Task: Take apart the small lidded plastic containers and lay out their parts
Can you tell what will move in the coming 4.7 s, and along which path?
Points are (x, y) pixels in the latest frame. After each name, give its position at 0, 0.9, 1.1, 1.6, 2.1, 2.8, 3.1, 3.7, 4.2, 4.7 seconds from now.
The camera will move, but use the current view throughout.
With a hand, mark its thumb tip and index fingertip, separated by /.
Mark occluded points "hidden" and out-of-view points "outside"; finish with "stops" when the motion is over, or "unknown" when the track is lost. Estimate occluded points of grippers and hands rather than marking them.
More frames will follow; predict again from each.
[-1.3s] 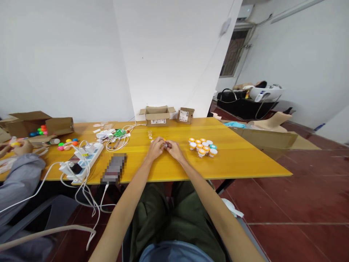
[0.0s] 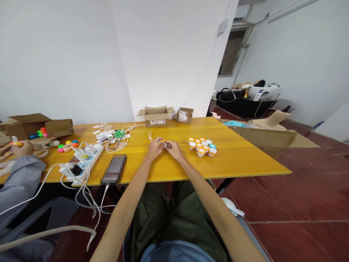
left hand: (164, 146)/(165, 145) (161, 149)/(166, 148) (161, 148)/(166, 147) (162, 146)/(164, 145) (162, 146)/(163, 147) (156, 144)/(158, 144) (162, 145)/(164, 144) (163, 146)/(166, 143) stops

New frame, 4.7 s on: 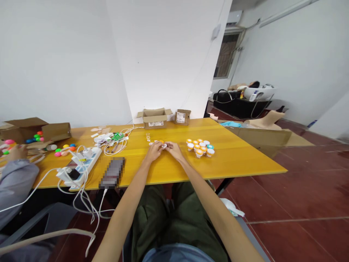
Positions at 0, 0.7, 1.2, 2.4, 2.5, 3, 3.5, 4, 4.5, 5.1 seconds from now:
small white plastic cap: (151, 144) (151, 144) (151, 144) (151, 144) (151, 144) (151, 144) (151, 143) (158, 144) (162, 145) (162, 146)
left hand: (164, 148)/(166, 147) (164, 147)/(166, 147) (164, 147)/(166, 148) (164, 155)/(161, 155) (165, 156)/(161, 155) (163, 153)/(160, 156) (157, 142)/(155, 146) (161, 143)/(160, 146) (164, 145)/(162, 147) (163, 146)/(162, 148)

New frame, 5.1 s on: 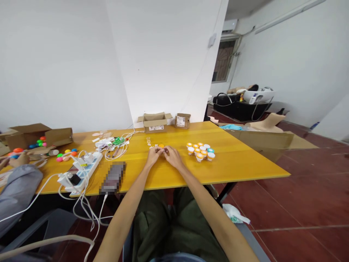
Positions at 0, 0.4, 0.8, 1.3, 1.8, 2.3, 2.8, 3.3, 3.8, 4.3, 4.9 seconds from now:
small white plastic cap: (162, 150) (168, 148) (165, 151) (163, 154) (145, 144) stops
left hand: (164, 150)/(163, 152) (157, 147)/(156, 148) (158, 150)/(159, 151) (156, 152)/(159, 152) (157, 151)/(159, 149) (169, 158)/(172, 154) (166, 153)/(170, 152) (160, 145)/(162, 143) (152, 142)/(154, 140) (150, 140)/(150, 137) (149, 145)/(148, 142)
right hand: (163, 153)/(161, 151) (166, 150)/(165, 149) (164, 152)/(162, 152) (162, 155)/(161, 153) (164, 152)/(161, 153) (170, 145)/(167, 148) (170, 146)/(168, 148) (169, 147)/(167, 149) (167, 149)/(165, 150) (164, 152)/(163, 152) (182, 147)/(180, 147)

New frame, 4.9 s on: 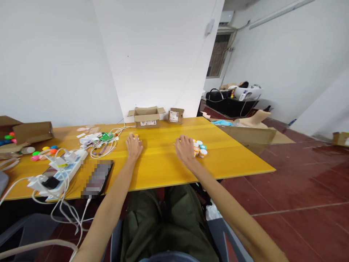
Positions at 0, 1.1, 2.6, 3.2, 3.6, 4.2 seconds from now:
right hand: (174, 144)/(173, 144) (158, 151)/(157, 144) (157, 148)/(157, 148) stops

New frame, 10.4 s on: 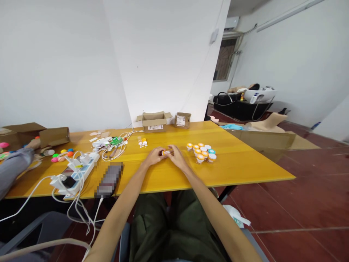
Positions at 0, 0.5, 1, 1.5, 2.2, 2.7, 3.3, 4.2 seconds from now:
clear plastic cup: (167, 152) (167, 152) (167, 152) (172, 147) (168, 148) (166, 143) stops

